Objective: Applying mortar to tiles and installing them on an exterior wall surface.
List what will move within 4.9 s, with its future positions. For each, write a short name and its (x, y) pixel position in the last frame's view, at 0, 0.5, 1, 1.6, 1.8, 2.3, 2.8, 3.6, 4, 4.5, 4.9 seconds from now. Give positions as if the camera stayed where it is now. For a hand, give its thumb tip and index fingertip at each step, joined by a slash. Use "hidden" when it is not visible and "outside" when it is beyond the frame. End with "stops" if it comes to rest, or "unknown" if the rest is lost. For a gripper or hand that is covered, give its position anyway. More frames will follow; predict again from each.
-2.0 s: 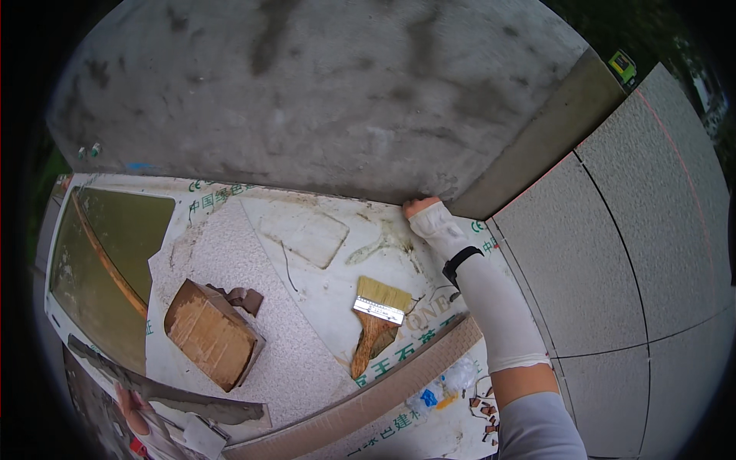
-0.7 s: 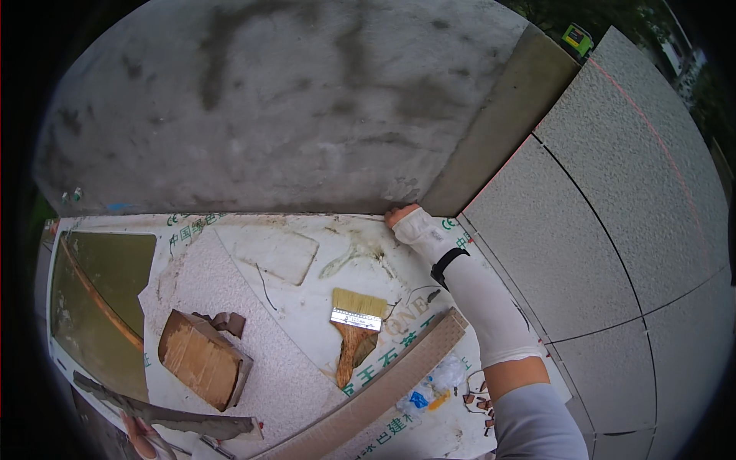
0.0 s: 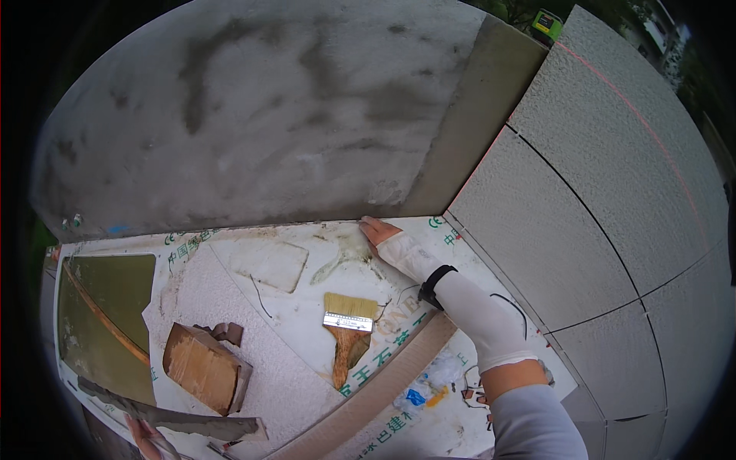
narrow mortar-backed tile strip: hidden (169, 374) (283, 278) (334, 245) (338, 238) (336, 230) (333, 226) stops
right hand: (371, 240)/(366, 225) (366, 293)/(362, 275) (444, 333)/(424, 314) (463, 246)/(454, 250) (458, 242)/(448, 245) (444, 227)/(437, 231) (439, 222)/(431, 226) (425, 216)/(425, 221) (421, 217)/(421, 223) (423, 218)/(425, 221) (404, 230)/(410, 228)

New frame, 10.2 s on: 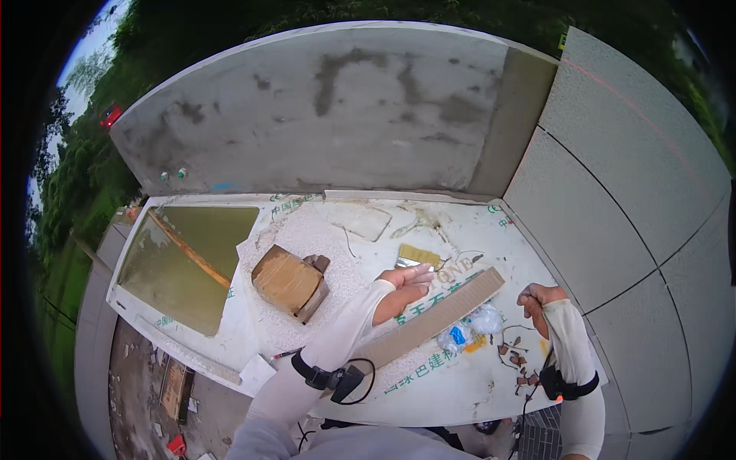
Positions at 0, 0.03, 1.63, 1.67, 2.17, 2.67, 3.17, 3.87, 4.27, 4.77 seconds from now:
red-handled trowel: hidden hidden outside outside outside outside outside (506, 259) (507, 230) (484, 229)
left hand: (421, 292)/(425, 268) (427, 304)/(432, 284) outside outside outside outside outside (353, 426)/(358, 411) (349, 407)/(352, 392) (354, 400)/(358, 384)
right hand: (523, 299)/(527, 303) (524, 317)/(528, 322) outside outside outside outside outside (499, 280)/(505, 277) (495, 253)/(506, 248) (471, 245)/(478, 244)

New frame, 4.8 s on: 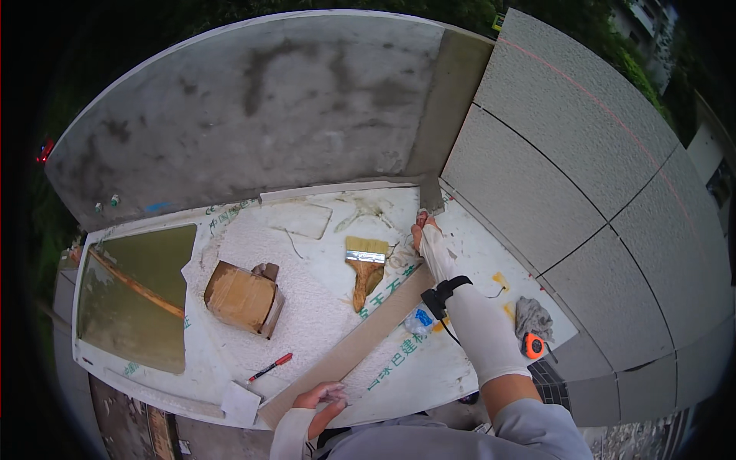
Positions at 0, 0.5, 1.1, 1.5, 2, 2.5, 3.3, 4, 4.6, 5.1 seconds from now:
red-handled trowel: (428, 209) (344, 213) (391, 320) outside outside outside outside (508, 284) (459, 207) (447, 211)
left hand: (343, 405)/(341, 388) (310, 414)/(310, 398) (332, 447)/(339, 433) outside outside outside (399, 342)/(398, 307) (363, 211)/(365, 190) (372, 200)/(372, 183) (374, 205)/(372, 183)
right hand: (417, 227)/(423, 225) (334, 222)/(337, 226) (414, 370)/(405, 350) outside outside outside outside (518, 333)/(518, 313) (475, 246)/(476, 228) (462, 245)/(462, 230)

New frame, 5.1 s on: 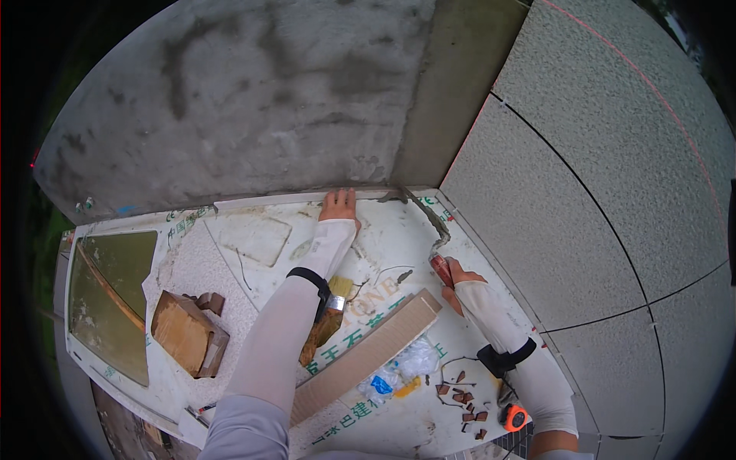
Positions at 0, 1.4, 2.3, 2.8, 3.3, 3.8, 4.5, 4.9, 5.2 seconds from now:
red-handled trowel: (439, 242) (427, 247) (372, 256) (366, 249) (368, 247) (367, 246) (368, 247) (356, 254) (327, 257)
left hand: (350, 218)/(350, 189) (349, 218)/(349, 187) (277, 211)/(240, 206) (285, 204)/(242, 204) unknown
right hand: (452, 292)/(456, 269) (425, 266)/(420, 267) (385, 275)/(376, 272) (381, 265)/(371, 261) (384, 261)/(371, 259) (383, 260)/(374, 258) (385, 262)/(374, 259) (368, 275)/(357, 269) (340, 281)/(333, 277)

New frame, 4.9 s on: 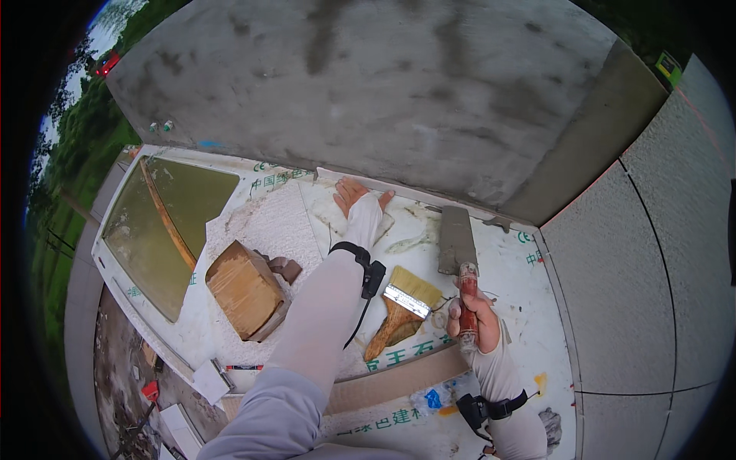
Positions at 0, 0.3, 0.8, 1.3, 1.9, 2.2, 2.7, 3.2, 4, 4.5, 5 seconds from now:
red-handled trowel: (463, 270) (434, 264) (427, 262) (426, 262) (426, 265) (429, 262) (438, 263) (495, 291) (449, 268) (414, 257) (385, 259)
right hand: (470, 295)/(458, 285) (441, 292)/(432, 285) (433, 289)/(422, 281) (431, 290)/(423, 283) (425, 292)/(421, 283) (426, 289)/(419, 283) (431, 292)/(426, 290) (475, 312)/(471, 309) (427, 282)/(425, 282) (388, 272)/(387, 275) (365, 284)/(365, 282)

